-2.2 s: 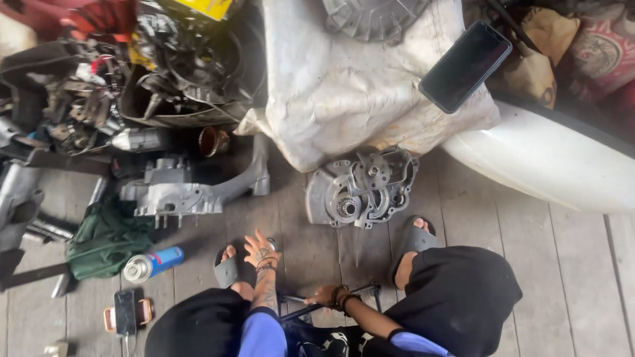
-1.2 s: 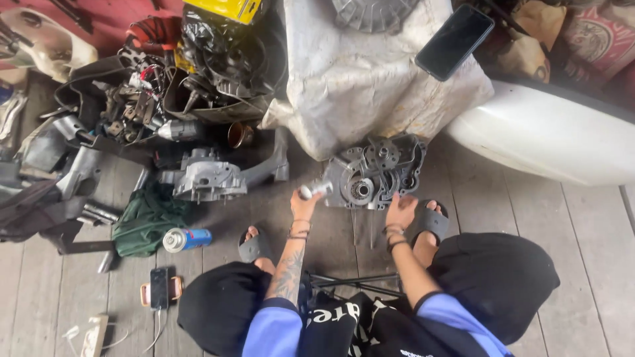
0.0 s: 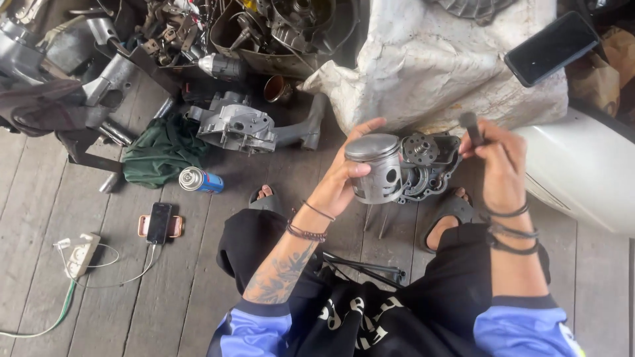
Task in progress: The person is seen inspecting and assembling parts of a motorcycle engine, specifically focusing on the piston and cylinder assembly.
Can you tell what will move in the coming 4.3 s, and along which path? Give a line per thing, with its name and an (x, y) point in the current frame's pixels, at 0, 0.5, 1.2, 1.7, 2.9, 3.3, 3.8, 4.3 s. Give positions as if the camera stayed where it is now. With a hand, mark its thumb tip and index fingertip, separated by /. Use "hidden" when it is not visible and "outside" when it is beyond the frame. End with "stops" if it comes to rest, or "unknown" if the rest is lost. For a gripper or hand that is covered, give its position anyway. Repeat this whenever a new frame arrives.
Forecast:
silver metal piston: (375, 169) (359, 156) (362, 158) (366, 157) (367, 163) (368, 164) (370, 168) (368, 163)
flat metal file: (476, 137) (407, 163) (406, 165) (409, 155) (422, 156) (423, 166) (423, 169) (419, 171)
left hand: (369, 168)/(385, 121) (375, 140)/(364, 127) (382, 147)/(367, 131) (376, 139)/(368, 129) (382, 149)/(378, 133) (382, 152)/(379, 136) (385, 153)/(382, 138) (365, 135)/(371, 133)
right hand: (479, 148)/(464, 153) (414, 161)/(437, 172) (408, 166)/(439, 166) (400, 153)/(418, 156) (399, 158)/(425, 159) (395, 176)/(424, 171) (395, 174)/(423, 173) (392, 180)/(420, 176)

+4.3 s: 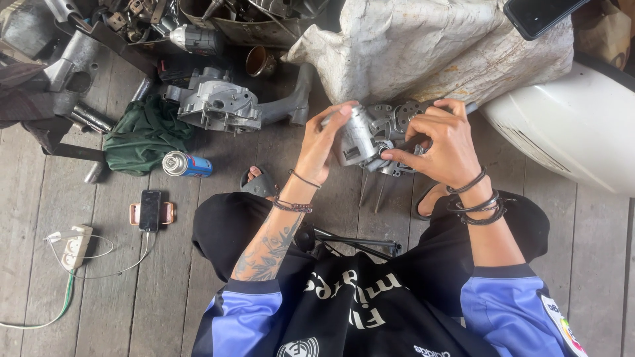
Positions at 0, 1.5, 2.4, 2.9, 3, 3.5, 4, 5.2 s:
silver metal piston: (355, 136) (362, 122) (358, 131) (354, 134) (350, 129) (347, 125) (358, 130) (354, 125)
flat metal file: (412, 142) (400, 132) (398, 126) (392, 133) (384, 140) (375, 143) (391, 106) (384, 139)
left hand: (350, 105)/(358, 103) (368, 126)/(356, 112) (376, 114)/(352, 105) (364, 114)/(344, 109) (351, 116)/(343, 112) (350, 109)/(346, 105) (376, 117)/(353, 103) (373, 104)/(338, 101)
right hand: (383, 154)/(413, 147) (380, 138)/(396, 135) (381, 132)/(396, 132) (372, 136)/(388, 137) (362, 145)/(380, 142) (359, 150)/(377, 145) (394, 118)/(398, 119) (377, 142)/(384, 143)

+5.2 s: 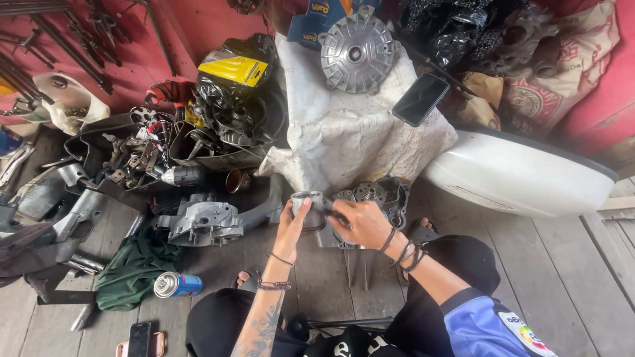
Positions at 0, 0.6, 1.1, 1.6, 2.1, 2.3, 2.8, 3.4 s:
flat metal file: (334, 214) (336, 216) (327, 222) (328, 222) (332, 199) (331, 212) (330, 223) (340, 197)
right hand: (330, 218)/(336, 217) (330, 222)/(335, 218) (327, 225)/(329, 224) (326, 229)/(333, 227) (336, 207)/(342, 202) (328, 218)/(336, 215) (330, 217)/(339, 213) (336, 200)/(354, 199)

